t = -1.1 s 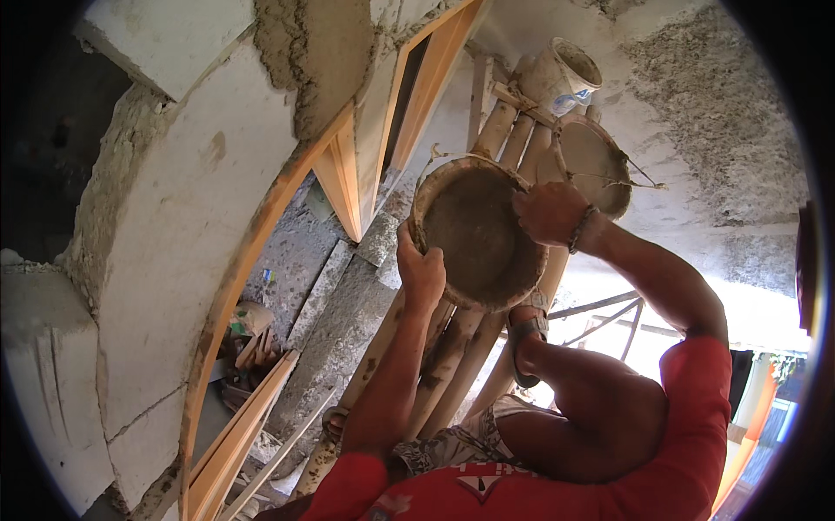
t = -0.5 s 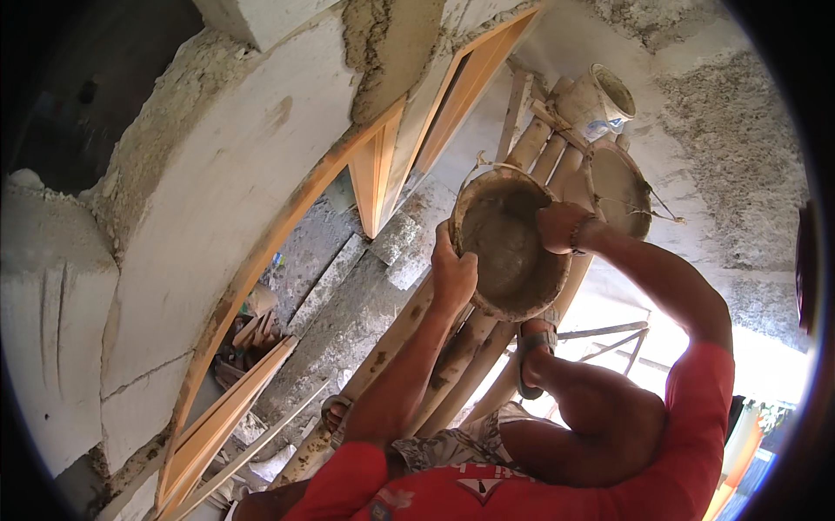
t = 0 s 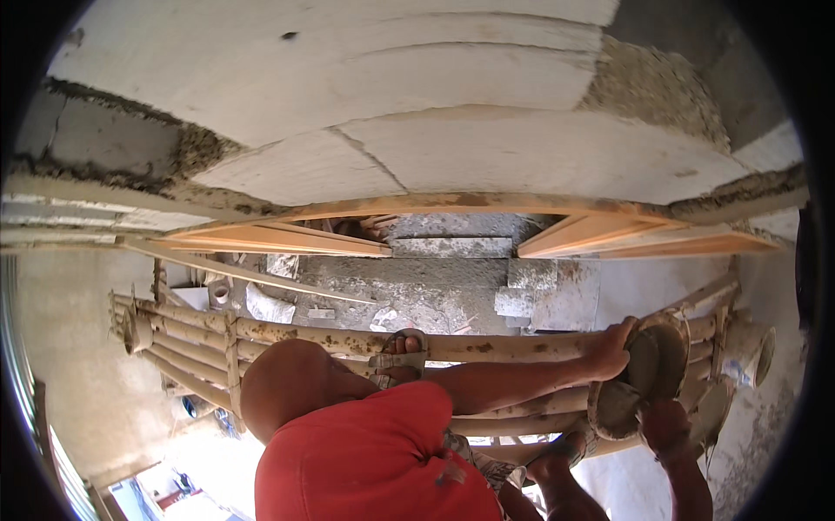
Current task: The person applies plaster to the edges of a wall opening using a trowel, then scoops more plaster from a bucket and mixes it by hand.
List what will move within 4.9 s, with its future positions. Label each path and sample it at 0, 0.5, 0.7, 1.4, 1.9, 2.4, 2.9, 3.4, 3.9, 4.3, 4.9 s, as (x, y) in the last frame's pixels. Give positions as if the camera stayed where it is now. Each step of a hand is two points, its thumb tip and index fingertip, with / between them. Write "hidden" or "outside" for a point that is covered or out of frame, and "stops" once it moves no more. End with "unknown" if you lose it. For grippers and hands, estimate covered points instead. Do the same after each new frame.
white plastic pail with blue lettering: (745, 353) (745, 353) (745, 353) (745, 353) (745, 353) (745, 353) (752, 349) (773, 348) (762, 359) (752, 371) (743, 377)
left hand: (619, 349)/(633, 323) (621, 351)/(634, 324) (621, 353)/(636, 326) (610, 348)/(628, 320) (605, 346)/(622, 315) (600, 349)/(613, 318) (601, 343)/(612, 310) (602, 345)/(617, 315) stops
right hand: (646, 416)/(649, 416) (636, 419)/(642, 418) (666, 403)/(671, 400) (632, 426)/(637, 423) (754, 388)/(760, 385) (747, 375)/(746, 375) (742, 381)/(750, 381) (770, 384)/(774, 366) (772, 368)/(777, 344) (766, 372)/(773, 349) (760, 378)/(767, 355)

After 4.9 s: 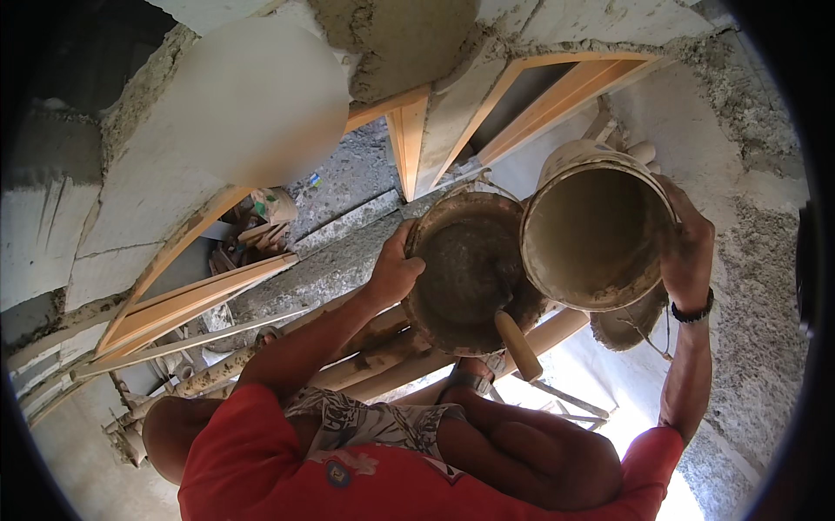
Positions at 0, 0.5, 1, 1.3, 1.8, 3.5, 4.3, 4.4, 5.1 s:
mortar-coated dark mixing bucket: (475, 274) (474, 272) (469, 273) (468, 275) (471, 276) (467, 269) (474, 271) (477, 272) (464, 259)
wooden-handled trowel: (502, 319) (502, 319) (502, 319) (502, 319) (502, 319) hidden (520, 264) (512, 266) (499, 262)
white plastic pail with blue lettering: (596, 228) (615, 218) (684, 168) (687, 179) (662, 189) (674, 206) stops
left hand: (420, 261)/(426, 223) (412, 263)/(418, 224) (410, 265)/(413, 211) (406, 264)/(408, 208) (424, 249)/(407, 209) (416, 261)/(425, 231) (422, 260)/(433, 233) (424, 260)/(434, 232) (411, 254)/(419, 222)
right hand: (663, 212)/(656, 179) (661, 202)/(657, 170) (700, 204)/(698, 184) (703, 212)/(704, 202) (686, 221)/(686, 218) (499, 277)/(501, 269) (522, 294)/(527, 282) (519, 297)/(521, 288) (490, 306)/(494, 295)

